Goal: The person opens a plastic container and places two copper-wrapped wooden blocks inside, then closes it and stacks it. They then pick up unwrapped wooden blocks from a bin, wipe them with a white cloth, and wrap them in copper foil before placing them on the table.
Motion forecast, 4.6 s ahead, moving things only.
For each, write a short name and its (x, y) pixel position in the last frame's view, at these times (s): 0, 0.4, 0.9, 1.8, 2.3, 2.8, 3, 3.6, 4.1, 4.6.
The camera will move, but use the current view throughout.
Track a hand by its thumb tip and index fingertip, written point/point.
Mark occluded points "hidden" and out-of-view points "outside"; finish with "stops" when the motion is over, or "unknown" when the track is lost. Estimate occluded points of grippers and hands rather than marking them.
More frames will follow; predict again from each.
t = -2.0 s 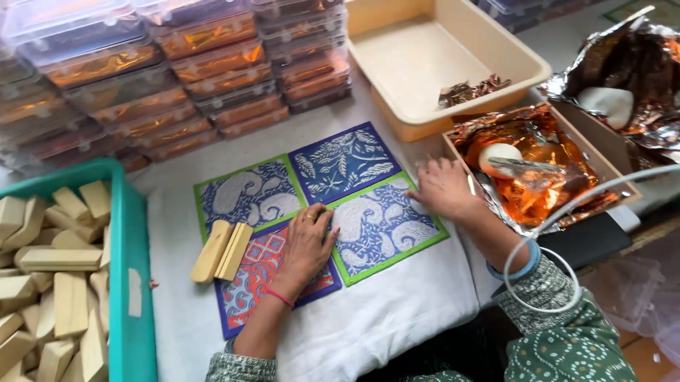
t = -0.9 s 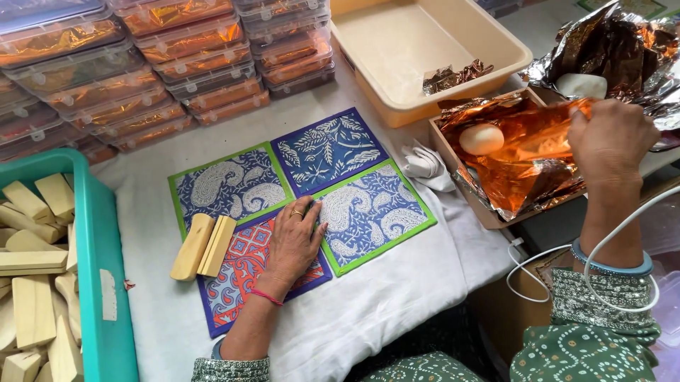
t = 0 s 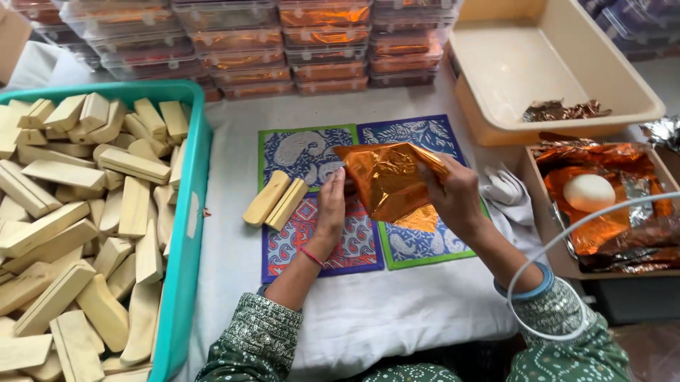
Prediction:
copper and silver foil sheet: (388, 178) (373, 191) (375, 164) (368, 211) (377, 206) (382, 208) (388, 210) (394, 214) (384, 211) (382, 205)
left hand: (339, 171)/(353, 170) (343, 171)/(349, 163) (362, 176)/(329, 154) (351, 194)/(351, 173) (353, 183)/(321, 145) (391, 212)/(379, 184) (391, 216)/(379, 184) (393, 219)/(388, 182) (403, 211)/(390, 178) (394, 210)/(392, 176)
right hand: (419, 168)/(420, 160) (381, 238)/(372, 225) (418, 203)/(419, 183) (384, 231)/(376, 211) (394, 212)/(400, 183) (403, 208)/(404, 188) (406, 205)/(409, 191) (411, 166)/(412, 166) (414, 167)/(422, 152) (303, 205)/(285, 191)

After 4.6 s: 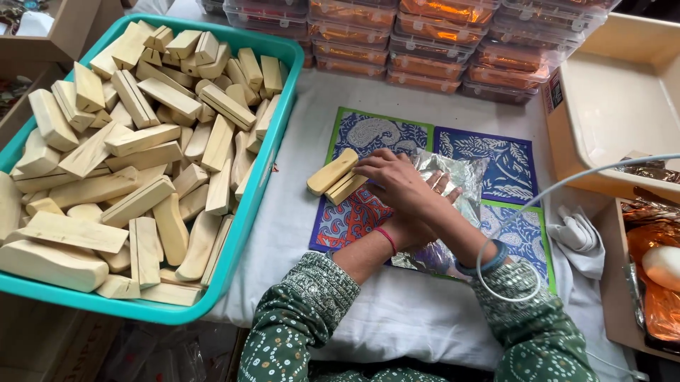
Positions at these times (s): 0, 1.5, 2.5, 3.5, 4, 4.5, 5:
grooved wooden block: (347, 185) (440, 180) (440, 183) (442, 186) (442, 185) (447, 185) (448, 189)
copper and silver foil sheet: (441, 212) (438, 223) (435, 224) (438, 227) (446, 223) stops
left hand: (451, 220)/(459, 187) (433, 185)/(433, 164) (431, 191)/(429, 172) (431, 193)/(433, 169) (428, 190)/(428, 172) (424, 187)/(429, 183) (422, 188)/(426, 190)
right hand: (366, 189)/(353, 171) (451, 190)/(454, 175) (454, 173)/(459, 162) (463, 172)/(462, 167) (469, 184)/(466, 176) (469, 192)/(465, 184) (472, 181)/(471, 176)

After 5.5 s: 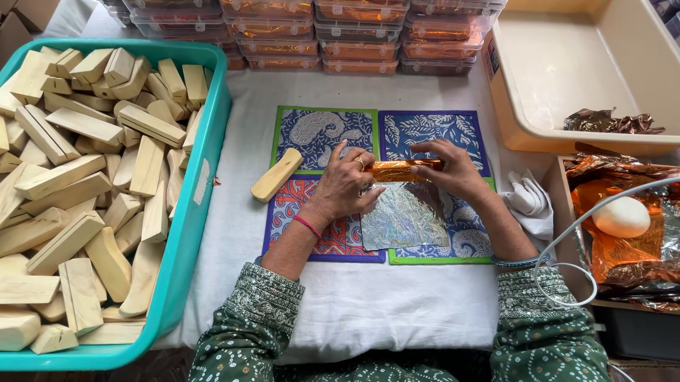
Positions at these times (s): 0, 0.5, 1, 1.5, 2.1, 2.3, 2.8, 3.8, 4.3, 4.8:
grooved wooden block: (401, 171) (393, 170) (391, 168) (390, 166) (389, 168) (395, 171) (393, 175) (390, 185) (383, 188) (383, 183)
copper and silver foil sheet: (404, 205) (400, 204) (395, 204) (398, 202) (400, 202) (400, 202) (399, 199) (393, 199) (384, 200) (379, 194)
left hand: (382, 189)/(367, 185) (374, 169)/(368, 146) (373, 177)/(376, 153) (372, 179)/(375, 152) (369, 182)/(372, 142) (368, 185)/(380, 162) (410, 243)/(404, 226) (403, 256)/(397, 227) stops
right hand: (412, 170)/(411, 153) (407, 176)/(408, 162) (406, 178)/(406, 158) (408, 180)/(410, 161) (407, 174)/(403, 161) (407, 177)/(404, 161) (407, 183)/(404, 165) (404, 195)/(399, 177) (401, 197)/(400, 180) (403, 186)/(395, 166)

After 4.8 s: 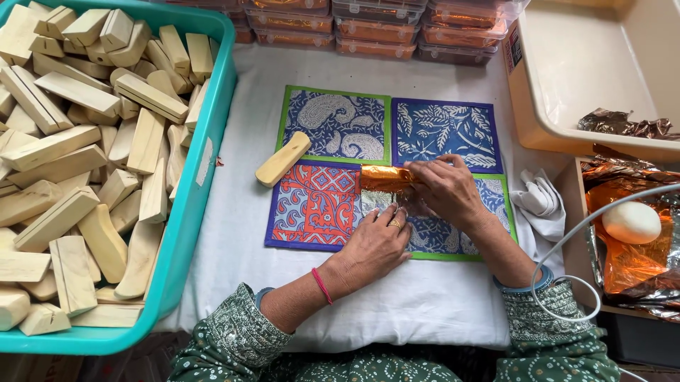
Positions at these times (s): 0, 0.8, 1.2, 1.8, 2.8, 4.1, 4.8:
grooved wooden block: (393, 178) (400, 196) (398, 208) (395, 210) (314, 205) (320, 210) (320, 210)
smooth curved wooden block: (284, 158) (284, 158) (284, 158) (284, 158) (289, 152) (394, 159) (391, 156)
copper and silver foil sheet: (388, 189) (400, 198) (398, 208) (395, 210) (314, 205) (320, 210) (320, 210)
copper and silver foil sheet: hidden hidden hidden hidden hidden (624, 272) (678, 261)
left hand: (410, 257)/(405, 222) (391, 234)/(379, 227) (380, 202)/(377, 180) (348, 170)/(344, 151) (289, 170)/(274, 154) (390, 188)/(392, 159) (394, 195)/(398, 175)
right hand: (414, 183)/(408, 162) (413, 213)/(410, 188) (421, 210)/(411, 197) (414, 221)/(409, 202) (341, 212)/(336, 182) (585, 245)/(610, 244) outside

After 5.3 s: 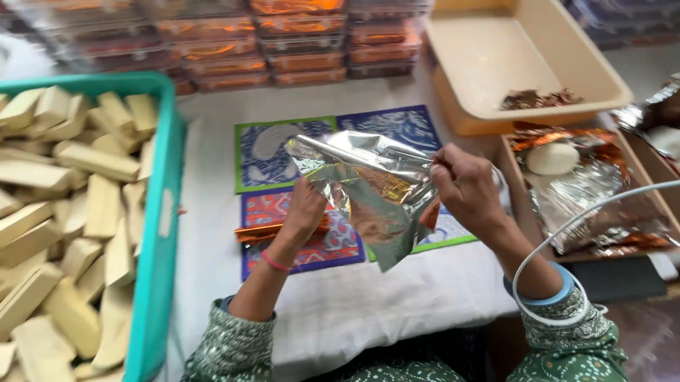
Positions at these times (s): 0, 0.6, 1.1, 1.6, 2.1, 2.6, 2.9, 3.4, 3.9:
smooth curved wooden block: hidden hidden hidden (362, 167) (479, 92) (444, 98) (376, 148) (418, 141) (418, 144)
copper and silver foil sheet: (372, 189) (353, 192) (311, 166) (302, 155) (443, 169) (388, 209) (374, 213) (372, 206) (373, 206)
left hand: (332, 177)/(338, 182) (299, 168)/(325, 158) (282, 161)/(284, 161) (296, 157)/(300, 154) (432, 167)/(435, 159) (367, 165)/(370, 159) (351, 170)/(356, 162) (361, 167)/(359, 167) (357, 173)/(352, 164)
right hand: (436, 164)/(439, 163) (398, 181)/(395, 186) (381, 169)/(382, 155) (363, 179)/(358, 159) (481, 109)/(489, 97) (453, 121)/(457, 104) (390, 158)/(390, 142) (422, 148)/(429, 134) (422, 161)/(424, 139)

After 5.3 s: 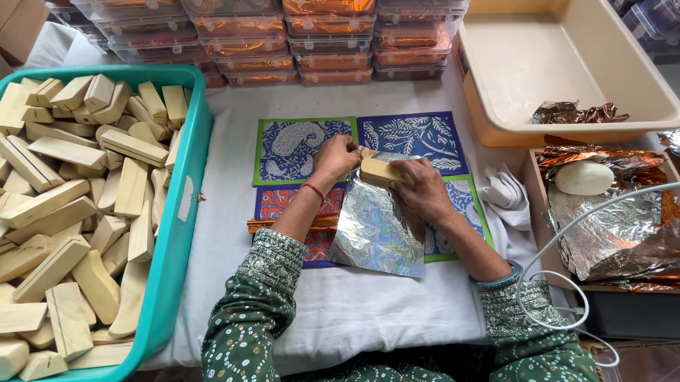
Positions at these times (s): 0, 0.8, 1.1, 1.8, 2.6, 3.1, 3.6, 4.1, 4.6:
smooth curved wooden block: (387, 172) (394, 175) (397, 179) (396, 180) (395, 178) (390, 177) (393, 182) (396, 184) (401, 186)
copper and silver foil sheet: (379, 218) (382, 219) (383, 221) (382, 220) (391, 218) stops
left hand: (361, 155)/(357, 152) (380, 183)/(379, 167) (382, 188)/(385, 171) (381, 190)/(385, 171) (377, 187)/(384, 166) (375, 185)/(381, 143) (379, 188)/(381, 153) (375, 182)/(382, 172) (380, 192)/(381, 186)
right hand: (391, 185)/(391, 166) (416, 161)/(419, 146) (410, 164)/(416, 148) (407, 167)/(413, 165) (405, 158)/(406, 151) (410, 176)/(408, 169) (418, 180)/(417, 176) (445, 171)/(436, 166) (428, 186)/(428, 183)

